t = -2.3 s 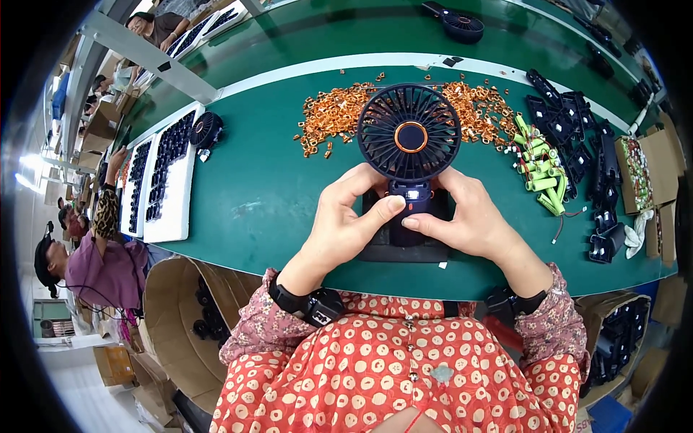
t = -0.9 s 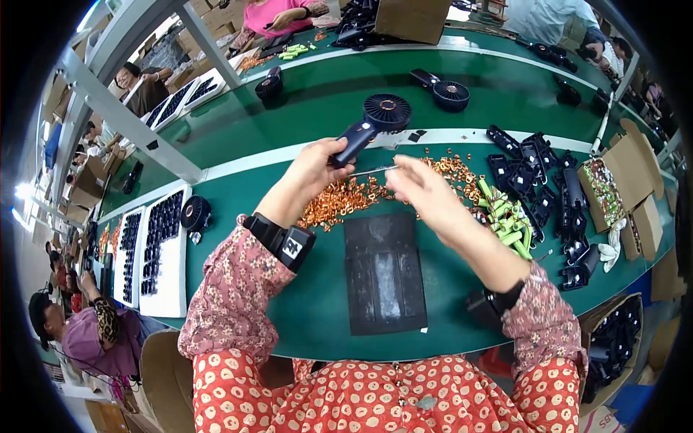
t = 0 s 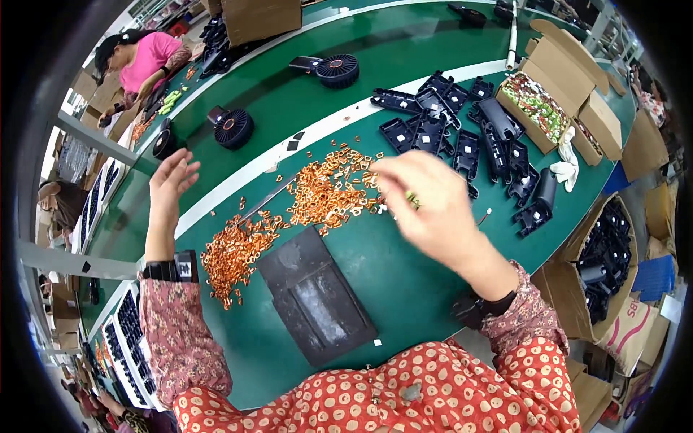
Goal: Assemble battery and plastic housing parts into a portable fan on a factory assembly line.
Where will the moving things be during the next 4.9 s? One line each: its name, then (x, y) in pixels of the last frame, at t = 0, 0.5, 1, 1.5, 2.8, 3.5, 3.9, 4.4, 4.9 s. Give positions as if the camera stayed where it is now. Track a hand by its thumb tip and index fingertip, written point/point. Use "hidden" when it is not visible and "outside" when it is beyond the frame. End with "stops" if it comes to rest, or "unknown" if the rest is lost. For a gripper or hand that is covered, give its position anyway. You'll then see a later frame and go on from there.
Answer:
navy rear handle housing: hidden (451, 110) (317, 290) (321, 285) (330, 287) (309, 333) stops
round fan head with wired circuit board: (147, 317) (147, 317) (147, 317) (147, 317) (147, 317) (276, 225) (302, 200) (293, 229) (286, 230)
left hand: (187, 161)/(190, 152) (203, 343)/(202, 331) (313, 301)/(312, 296) (320, 298)/(318, 294) (185, 349)/(162, 333) (285, 342)/(178, 298) (297, 288)/(252, 243) (296, 316)/(251, 282) (298, 319)/(297, 291)
right hand: (391, 181)/(390, 170) (457, 112)/(461, 95) (330, 276)/(320, 265) (318, 258)/(314, 247) (332, 261)/(325, 247) (232, 291)/(229, 268) (282, 231)/(277, 206) (286, 256)/(278, 223) (350, 256)/(352, 231)

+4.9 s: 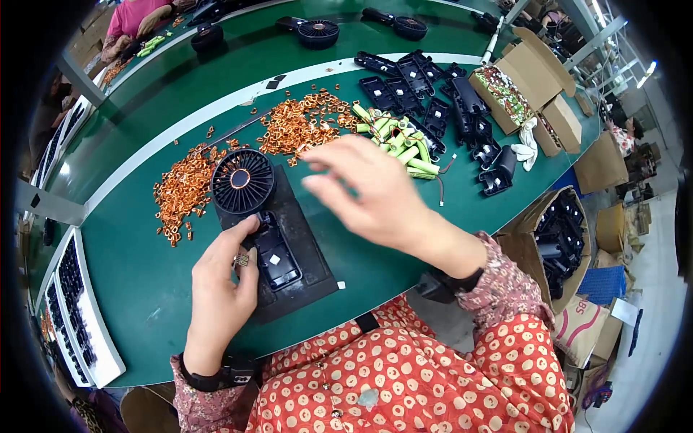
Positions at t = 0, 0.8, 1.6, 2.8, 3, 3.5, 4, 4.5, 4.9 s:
round fan head with wired circuit board: (241, 180) (265, 170) stops
green cylindrical battery with wire: hidden (411, 199) (316, 262) (316, 273) (318, 274) (322, 267) (322, 252) (322, 239) (324, 245)
left hand: (253, 256)/(256, 220) (250, 246)/(251, 221) (269, 245)/(259, 216) (272, 246)/(266, 224) (267, 244)/(266, 224) (273, 252)/(272, 228) (276, 237)/(264, 185) (262, 250)/(244, 219) (264, 253)/(261, 231)
right hand: (324, 175)/(329, 150) (401, 146)/(385, 154) (280, 220)/(281, 230) (280, 233)/(281, 247) (281, 230)/(282, 244) (279, 234)/(285, 248) (291, 218)/(287, 202) (294, 203)/(303, 200) (293, 214)/(300, 209)

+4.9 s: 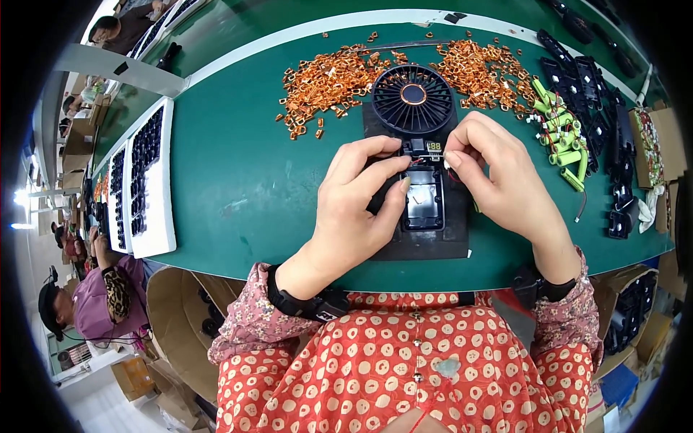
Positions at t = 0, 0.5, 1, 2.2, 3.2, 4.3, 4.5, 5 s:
left hand: (404, 182)/(413, 158) (404, 186)/(409, 169) (403, 187)/(409, 174) (400, 183)/(397, 157) (414, 186)/(430, 156) (409, 185)/(428, 164) (408, 182)/(432, 161) (421, 193)/(434, 164)
right hand: (457, 156)/(466, 154) (444, 159)/(453, 156) (445, 164)/(448, 158) (438, 159)/(446, 154) (450, 163)/(451, 157) (470, 216)/(474, 183) (485, 208)/(485, 181) (486, 227)/(487, 202)

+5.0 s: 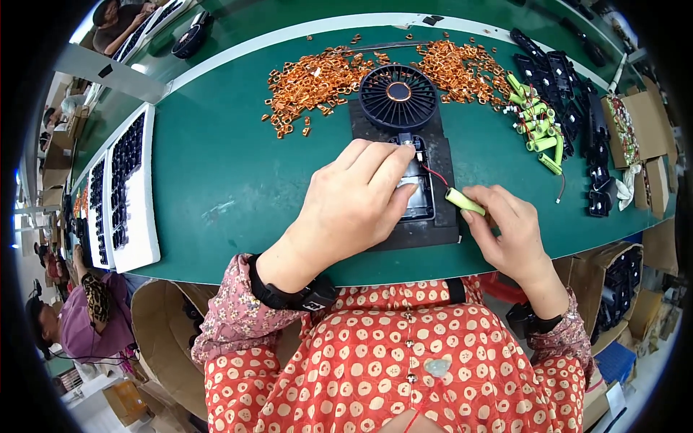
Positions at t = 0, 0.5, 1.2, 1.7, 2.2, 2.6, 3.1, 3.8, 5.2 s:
green cylindrical battery with wire: (466, 202) (429, 205) (420, 195) (420, 192) (416, 194) (413, 195) (412, 196) (408, 196) (414, 197)
left hand: (408, 184)/(421, 152) (411, 183)/(413, 160) (390, 184)/(404, 168) (397, 187)/(412, 162) (395, 181)/(406, 165) (396, 173)/(400, 164) (396, 175)/(400, 166) (401, 199)/(408, 170) (309, 131)/(302, 130)
right hand: (472, 213)/(472, 189) (443, 209)/(426, 172) (421, 224)/(425, 168) (420, 223)/(424, 169) (416, 221)/(418, 170) (415, 223)/(417, 170) (427, 216)/(414, 172) (416, 211)/(414, 173) (478, 106)/(488, 105)

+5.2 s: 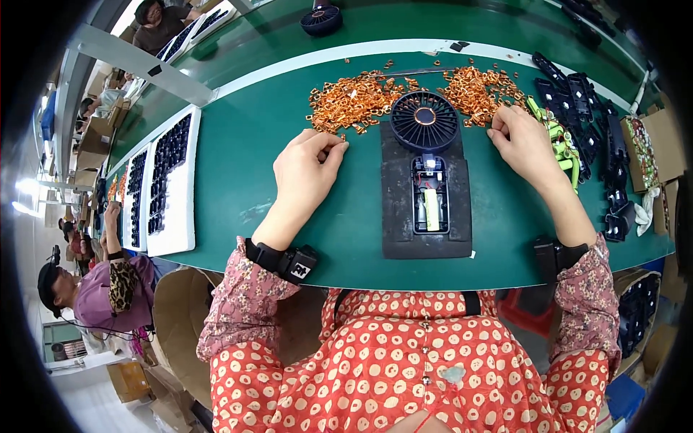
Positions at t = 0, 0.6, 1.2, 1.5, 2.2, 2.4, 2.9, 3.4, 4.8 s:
small orange loop piece: (342, 139) (376, 170) (413, 171) (410, 172) (410, 169) (410, 168) (415, 171) (411, 178) (411, 178)
small orange loop piece: hidden (470, 158) (452, 170) (450, 175) (450, 170) (450, 173) (453, 173) hidden hidden
left hand: (344, 146)/(339, 145) (374, 173)/(370, 170) (412, 173)/(407, 170) (411, 174)/(404, 170) (412, 174)/(408, 163) (412, 173)/(407, 163) (415, 172)/(411, 162) (326, 158)/(313, 138) (380, 233)/(281, 138)
right hand: (500, 129)/(509, 129) (481, 159)/(488, 162) (461, 173)/(466, 176) (460, 177)/(464, 178) (457, 173)/(463, 178) (457, 175)/(466, 177) (461, 174)/(469, 173) (497, 162)/(495, 164) (434, 175)/(388, 198)

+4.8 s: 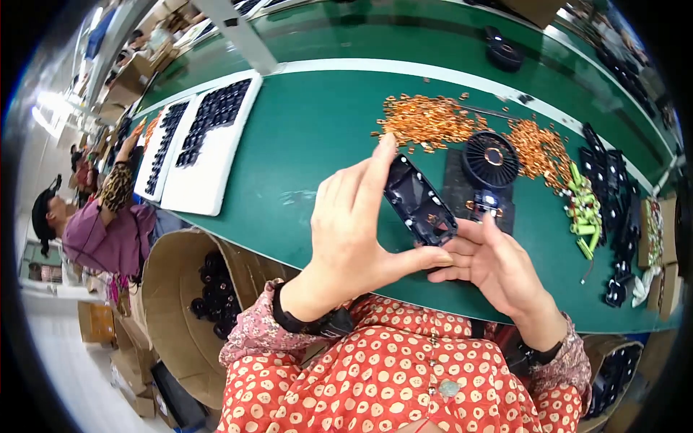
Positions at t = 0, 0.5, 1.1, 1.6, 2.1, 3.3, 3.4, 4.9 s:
navy rear handle housing: (486, 213) (486, 213) (486, 213) hidden hidden (482, 238) (481, 238) (510, 188)
round fan head with wired circuit board: (492, 159) (492, 159) (492, 159) (492, 159) (492, 159) (505, 172) (504, 173) (543, 115)
navy front handle cover: (419, 200) (483, 275) (478, 218) (484, 216) (484, 223) (481, 240) (481, 240) (508, 186)
left hand: (439, 249)/(388, 134) (456, 214)/(464, 248) (481, 236)/(472, 209) (491, 238)/(490, 216) (484, 250)/(490, 219) (489, 223)/(477, 210) (489, 223)/(478, 209) (501, 193)/(494, 194)
right hand: (498, 211)/(448, 219) (523, 236)/(496, 271) (577, 186)/(554, 193) (568, 191)/(547, 201) (547, 197)/(532, 201) (499, 237)/(513, 205) (496, 241)/(510, 207) (517, 177)/(514, 162)

